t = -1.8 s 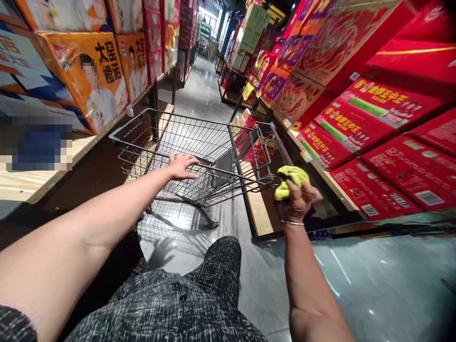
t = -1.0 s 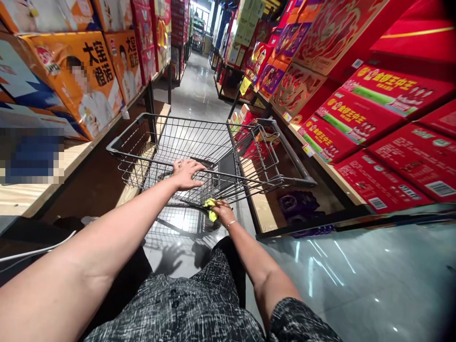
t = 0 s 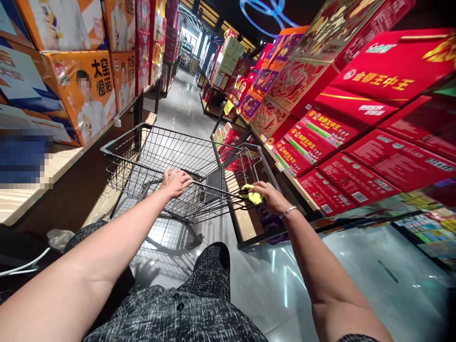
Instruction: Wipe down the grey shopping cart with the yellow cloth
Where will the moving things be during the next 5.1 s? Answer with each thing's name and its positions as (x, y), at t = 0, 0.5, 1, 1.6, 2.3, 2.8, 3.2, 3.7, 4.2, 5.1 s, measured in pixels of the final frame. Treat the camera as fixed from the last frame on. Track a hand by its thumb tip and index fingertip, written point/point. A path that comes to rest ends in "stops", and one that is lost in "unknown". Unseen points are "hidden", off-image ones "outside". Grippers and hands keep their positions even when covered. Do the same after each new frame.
grey wire shopping cart: (182, 179) (182, 177) (180, 176) (182, 172) (182, 164) (182, 166) (183, 167) (179, 169) (177, 162) (190, 169)
yellow cloth: (253, 195) (265, 197) (237, 204) (250, 178) (212, 168) (178, 175) (243, 157) (234, 172) (198, 183) hidden
left hand: (193, 181)/(192, 183) (178, 169)/(179, 166) (220, 203)/(223, 190) (199, 198)/(189, 198) (190, 195)/(187, 181) unknown
right hand: (257, 199)/(247, 194) (273, 208)/(259, 193) (231, 222)/(230, 203) (249, 185)/(246, 180) (210, 180)/(216, 173) (191, 182)/(184, 177) (241, 163)/(243, 158) (234, 180)/(236, 177) (205, 195)/(191, 177) unknown

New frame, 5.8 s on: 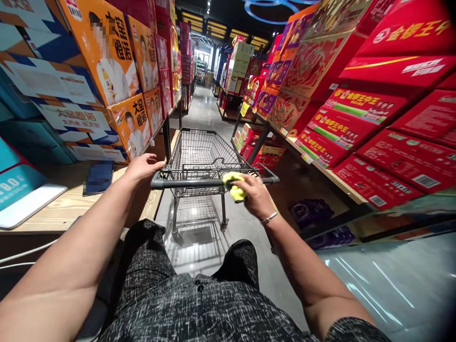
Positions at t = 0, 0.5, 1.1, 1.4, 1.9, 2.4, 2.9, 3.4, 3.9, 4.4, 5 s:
grey wire shopping cart: (203, 166) (204, 164) (202, 162) (203, 164) (205, 166) (211, 172) (216, 176) (219, 178) (222, 180) (219, 183) (217, 187)
yellow cloth: (234, 185) (258, 175) (246, 183) (235, 189) (232, 188) (227, 181) (216, 184) (216, 184) (216, 183) (208, 179) (194, 146)
left hand: (166, 163)/(159, 158) (226, 185)/(222, 171) (210, 187)/(209, 168) (199, 174)/(198, 167) (230, 195)/(226, 174) (217, 197)/(214, 187) (196, 188)/(194, 182) (174, 171)/(168, 174) (188, 174)/(185, 173) (181, 164)/(177, 159) (176, 160)/(172, 140)
right hand: (242, 190)/(232, 184) (262, 178)/(255, 176) (254, 184)/(247, 186) (245, 192)/(236, 191) (235, 190)/(223, 183) (233, 182)/(223, 181) (223, 186)/(214, 185) unknown

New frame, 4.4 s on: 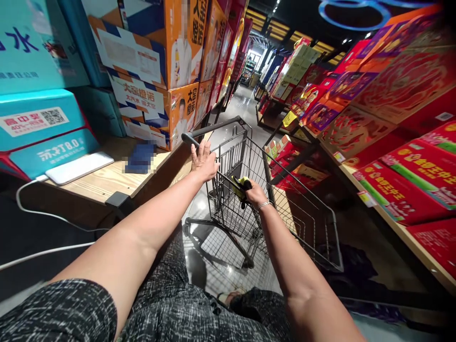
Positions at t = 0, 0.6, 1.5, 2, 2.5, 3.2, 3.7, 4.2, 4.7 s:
grey wire shopping cart: (255, 198) (249, 201) (244, 197) (243, 194) (243, 194) (244, 196) (246, 198) (247, 200) (253, 194)
yellow cloth: (242, 188) (237, 148) (247, 151) (252, 151) (268, 143) (261, 165) (237, 205) (221, 198) (228, 218)
left hand: (219, 164)/(216, 158) (212, 158)/(215, 136) (211, 154)/(218, 133) (211, 154)/(218, 135) (209, 155)/(217, 135) (207, 152)/(218, 134) unknown
right hand: (239, 188)/(240, 185) (233, 157)/(232, 149) (247, 152)/(246, 149) (251, 156)/(252, 152) (264, 147)/(276, 134) (261, 164)/(259, 164) (239, 209)/(237, 205) (219, 201)/(218, 197) (230, 224)/(227, 216)

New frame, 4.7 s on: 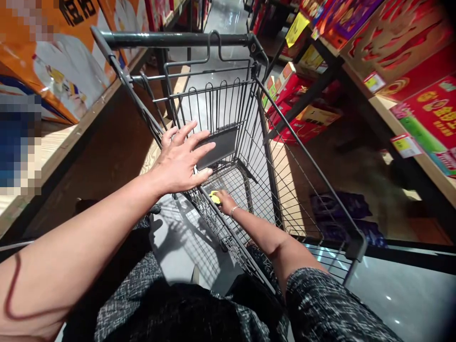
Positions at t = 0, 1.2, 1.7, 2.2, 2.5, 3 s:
yellow cloth: (215, 198) (249, 182) (244, 187) (226, 189) (208, 192) (257, 193)
left hand: (213, 171)/(218, 146) (207, 151)/(214, 131) (202, 150)/(216, 134) (207, 149)/(211, 131) stops
right hand: (218, 205)/(213, 195) (244, 190)/(246, 181) (242, 197)/(242, 185) unknown

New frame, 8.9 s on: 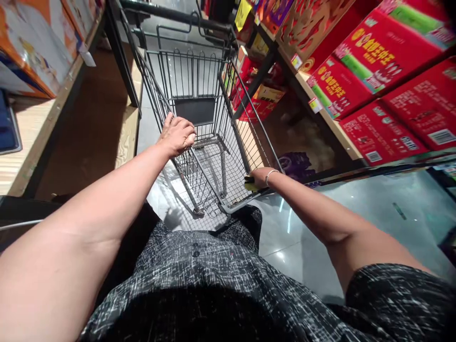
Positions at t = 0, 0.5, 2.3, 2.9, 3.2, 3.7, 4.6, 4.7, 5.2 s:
grey wire shopping cart: (207, 138) (214, 137) (246, 152) (251, 162) (251, 179) (255, 166) (247, 152) stops
yellow cloth: (251, 183) (215, 184) (290, 141) (232, 149) (161, 192) (183, 167) (192, 156) (217, 163) (215, 166)
left hand: (194, 137)/(196, 137) (195, 140)/(196, 142) (174, 109)/(175, 118) (137, 120)/(185, 140) (79, 115)/(189, 144) (166, 162)/(184, 139) (151, 147)/(157, 139) (151, 145)/(157, 136) (171, 164)/(187, 131)
right hand: (256, 189)/(252, 183) (221, 197)/(217, 175) (289, 148)/(297, 135) (231, 157)/(236, 139) (167, 196)/(142, 208) (176, 179)/(166, 181) (199, 163)/(189, 152) (223, 166)/(217, 159) (216, 171)/(213, 163)

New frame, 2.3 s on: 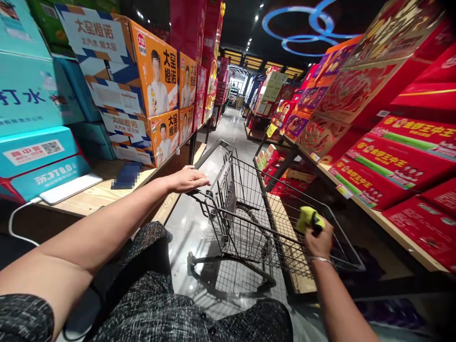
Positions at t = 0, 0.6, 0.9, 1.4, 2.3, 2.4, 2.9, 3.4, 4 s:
grey wire shopping cart: (253, 217) (244, 218) (237, 226) (248, 223) (256, 218) stops
yellow cloth: (309, 220) (241, 211) (185, 221) (202, 215) (211, 209) (229, 220) (227, 222) (224, 233) (226, 209)
left hand: (208, 180)/(208, 184) (190, 184)/(209, 197) (175, 180)/(209, 199) (193, 204)/(208, 197) (189, 198)/(194, 194) (189, 197)/(195, 192) (196, 212)/(213, 193) (207, 210)/(207, 194) (211, 211)/(221, 200)
right hand: (308, 227)/(317, 215) (240, 217)/(244, 204) (187, 228)/(175, 223) (196, 223)/(189, 221) (214, 216)/(210, 206) (234, 224)/(229, 217) (227, 227)/(225, 219) (221, 241)/(214, 237) (229, 215)/(224, 205)

